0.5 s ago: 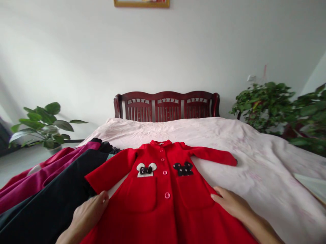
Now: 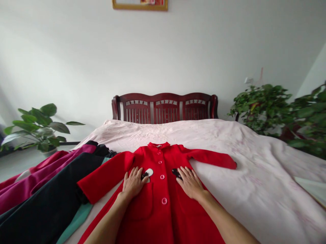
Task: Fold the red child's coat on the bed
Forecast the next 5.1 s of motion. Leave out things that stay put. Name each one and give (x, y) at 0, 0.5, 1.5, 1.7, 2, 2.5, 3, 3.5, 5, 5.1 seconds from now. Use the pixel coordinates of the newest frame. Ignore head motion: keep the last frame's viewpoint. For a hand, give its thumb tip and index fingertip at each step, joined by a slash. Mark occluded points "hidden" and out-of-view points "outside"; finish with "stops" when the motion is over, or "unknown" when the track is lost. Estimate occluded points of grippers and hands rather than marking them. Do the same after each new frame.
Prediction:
red child's coat: (164, 195) (164, 191) (164, 189) (164, 190) (164, 189) (163, 188) (162, 192) (163, 189) (164, 198) (164, 198)
left hand: (148, 176)/(145, 168) (146, 177)/(142, 170) (146, 176)/(142, 170) (144, 175)/(143, 170) (142, 174)/(143, 171) (111, 169)/(104, 164) unknown
right hand: (177, 178)/(176, 168) (195, 158)/(192, 157) (176, 158)/(170, 151) (175, 160)/(169, 156) (179, 160)/(172, 155) (166, 165)/(163, 158) (167, 165)/(164, 158) (167, 164)/(163, 158) (173, 170)/(172, 161) (175, 174)/(174, 166)

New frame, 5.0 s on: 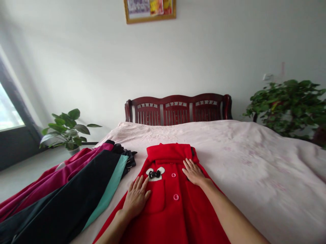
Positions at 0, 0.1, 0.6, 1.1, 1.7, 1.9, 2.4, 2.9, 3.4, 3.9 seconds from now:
red child's coat: (175, 195) (175, 195) (176, 204) (176, 207) (176, 207) (176, 207) (176, 207) (176, 207) (176, 207) (176, 204)
left hand: (149, 189)/(148, 178) (148, 194)/(148, 181) (143, 209)/(143, 193) (140, 217)/(139, 197) (139, 216)/(139, 197) (139, 216)/(139, 197) (138, 216)/(139, 197) (138, 216)/(138, 198) (134, 215)/(134, 199) (109, 213)/(112, 213)
right hand: (184, 169)/(183, 161) (186, 173)/(185, 166) (209, 201)/(205, 186) (217, 210)/(214, 194) (217, 209)/(213, 194) (217, 208)/(213, 194) (217, 208)/(213, 194) (218, 208)/(213, 194) (219, 210)/(214, 195) (236, 210)/(226, 206)

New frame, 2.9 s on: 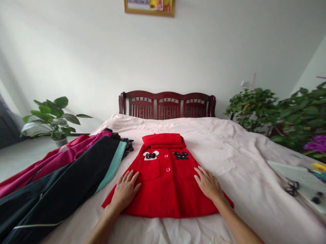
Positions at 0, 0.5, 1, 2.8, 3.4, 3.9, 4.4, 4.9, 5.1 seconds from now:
red child's coat: (168, 176) (168, 176) (168, 174) hidden (167, 166) (168, 163) (168, 156) (168, 165) (168, 165)
left hand: (139, 183)/(138, 172) (136, 183)/(135, 173) (116, 182)/(116, 184) unknown
right hand: (197, 176)/(195, 168) (198, 177)/(195, 168) (209, 175)/(203, 175) unknown

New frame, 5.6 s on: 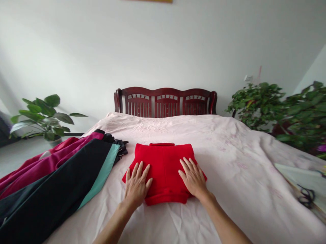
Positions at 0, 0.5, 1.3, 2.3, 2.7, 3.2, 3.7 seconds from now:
red child's coat: (165, 172) (163, 172) (164, 171) (164, 172) (164, 172) (162, 162) (163, 164)
left hand: (149, 177)/(150, 165) (154, 194)/(158, 187) (158, 184)/(158, 189) (154, 196)/(166, 187) (145, 191)/(160, 180) (148, 182)/(157, 167) (147, 187)/(155, 174)
right hand: (180, 170)/(180, 159) (192, 177)/(189, 169) (173, 193)/(168, 185) (189, 179)/(190, 167) (199, 178)/(195, 179) (185, 171)/(178, 165) unknown

